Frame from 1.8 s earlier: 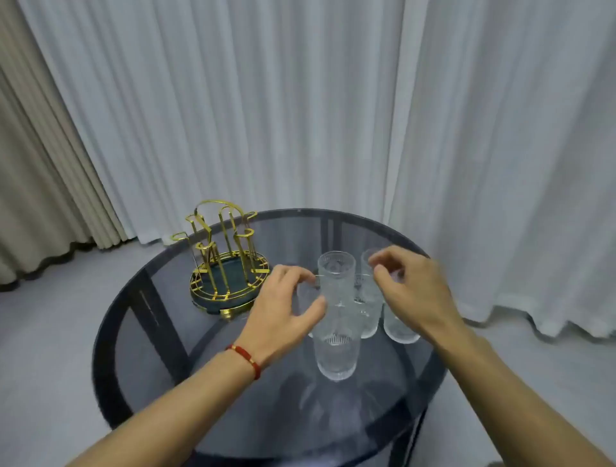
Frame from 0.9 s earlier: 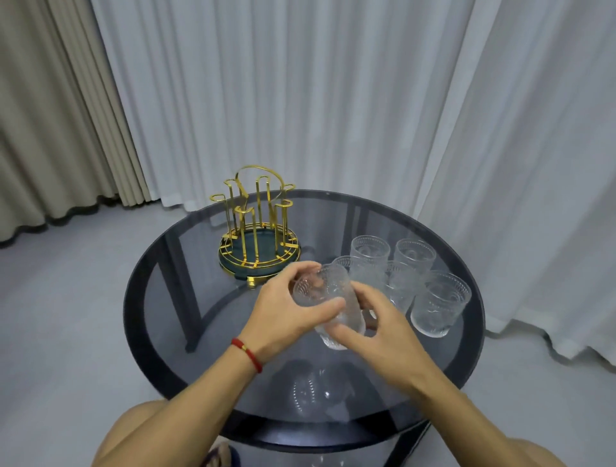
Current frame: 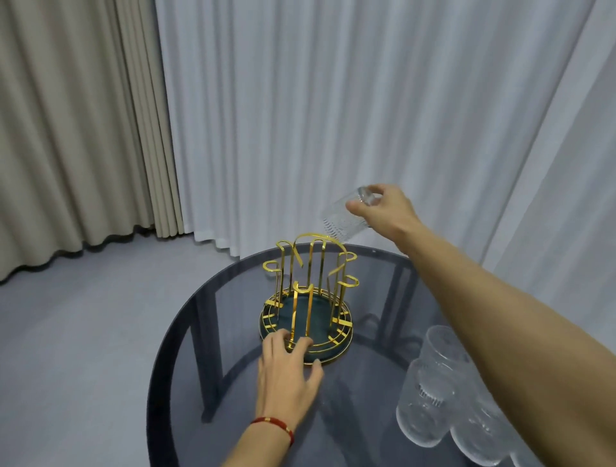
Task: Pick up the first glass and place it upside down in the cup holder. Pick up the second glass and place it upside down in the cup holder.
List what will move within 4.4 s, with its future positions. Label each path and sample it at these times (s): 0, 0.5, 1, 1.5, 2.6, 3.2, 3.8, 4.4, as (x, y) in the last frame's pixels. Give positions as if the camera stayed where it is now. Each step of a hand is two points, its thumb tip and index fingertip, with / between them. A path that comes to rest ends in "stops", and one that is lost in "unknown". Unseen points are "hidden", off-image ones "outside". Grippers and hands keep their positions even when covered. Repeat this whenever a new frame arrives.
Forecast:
clear ribbed glass: (347, 214) (317, 259) (319, 264) stops
clear ribbed glass: (426, 403) (426, 403) (426, 403) (430, 405) (375, 363) (307, 201) (287, 256) (284, 267)
left hand: (319, 357)/(314, 337) (318, 364)/(313, 337) (323, 366)/(313, 337) (455, 429)/(425, 346) (331, 342)/(328, 337) (314, 353)/(322, 342) stops
right hand: (347, 204)/(366, 189) (318, 261)/(311, 232) (351, 242)/(344, 229) (467, 389)/(446, 369) (390, 363)/(394, 342) (303, 199)/(321, 164) (279, 251)/(283, 223) (289, 250)/(282, 223)

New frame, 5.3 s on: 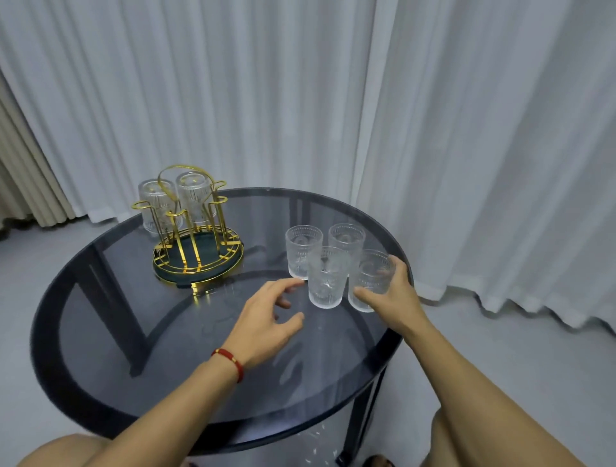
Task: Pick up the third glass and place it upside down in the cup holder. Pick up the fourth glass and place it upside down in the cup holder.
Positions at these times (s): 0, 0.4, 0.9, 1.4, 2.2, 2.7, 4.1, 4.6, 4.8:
clear ribbed glass: (372, 280) (379, 269) (229, 251) (248, 164) (217, 199) stops
clear ribbed glass: (327, 277) (327, 277) (327, 277) (327, 277) (327, 277) (327, 277) (269, 287) (243, 217) (182, 181)
left hand: (299, 313)/(305, 279) (314, 299)/(308, 265) (232, 247)/(216, 225) (209, 271)/(216, 265) (205, 273)/(215, 273) (215, 272)/(223, 268) (288, 288)/(258, 256) (190, 242)/(200, 240) (212, 297)/(207, 254)
right hand: (353, 292)/(385, 261) (357, 287)/(380, 246) (246, 248)/(244, 247) (245, 155)/(274, 140) (224, 200)/(219, 176) (257, 197)/(245, 183) (301, 293)/(293, 282) (251, 212)/(256, 200) (181, 172)/(194, 139)

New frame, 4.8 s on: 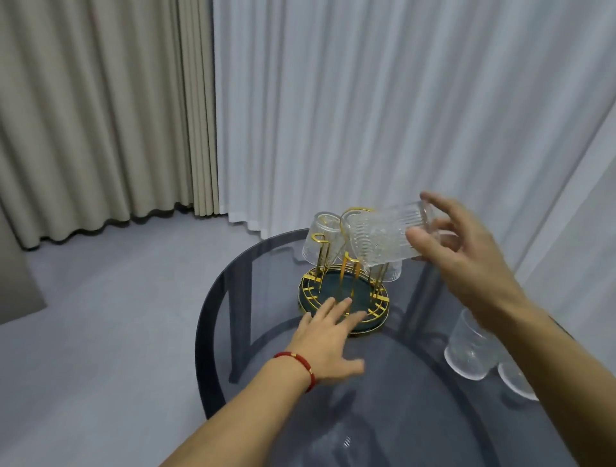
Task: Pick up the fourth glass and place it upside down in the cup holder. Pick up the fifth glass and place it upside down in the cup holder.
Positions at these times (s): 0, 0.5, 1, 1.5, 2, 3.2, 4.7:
clear ribbed glass: (390, 234) (323, 237) (316, 261) stops
clear ribbed glass: (520, 376) (520, 376) (520, 376) (520, 376) (520, 376) (468, 365) (392, 276)
left hand: (364, 361)/(364, 307) (354, 380)/(358, 317) (343, 374)/(355, 316) (349, 347)/(350, 314) (457, 371)/(460, 328) (473, 366)/(435, 319) (369, 366)/(364, 321)
right hand: (405, 229)/(419, 194) (316, 226)/(332, 200) (315, 241)/(330, 247) (340, 241)/(347, 231) (538, 387)/(591, 360) (455, 391)/(462, 330) (380, 266)/(403, 239)

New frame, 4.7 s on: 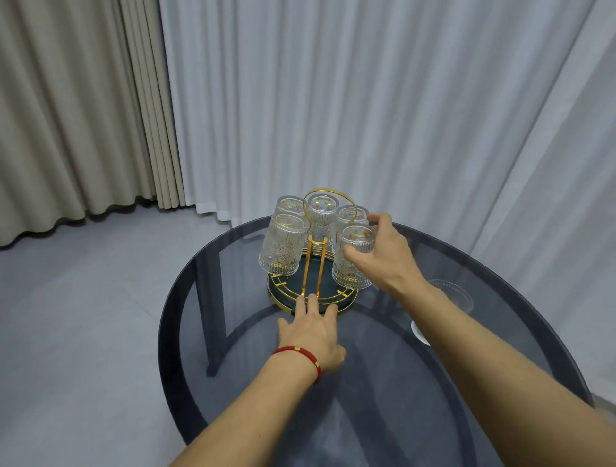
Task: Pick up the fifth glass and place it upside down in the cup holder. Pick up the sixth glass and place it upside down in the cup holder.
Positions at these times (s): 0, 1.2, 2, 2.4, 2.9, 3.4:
clear ribbed glass: (444, 310) (436, 316) (360, 264) (327, 232) (317, 255) (310, 267)
left hand: (340, 345)/(333, 303) (401, 336)/(388, 303) (300, 294)/(316, 278) (309, 341)/(315, 301) (304, 337)/(311, 310) (300, 321)/(308, 327)
right hand: (344, 247)/(367, 218) (417, 336)/(442, 298) (366, 266)/(385, 236) (319, 222)/(336, 188) (304, 236)/(313, 217) (308, 249)/(315, 233)

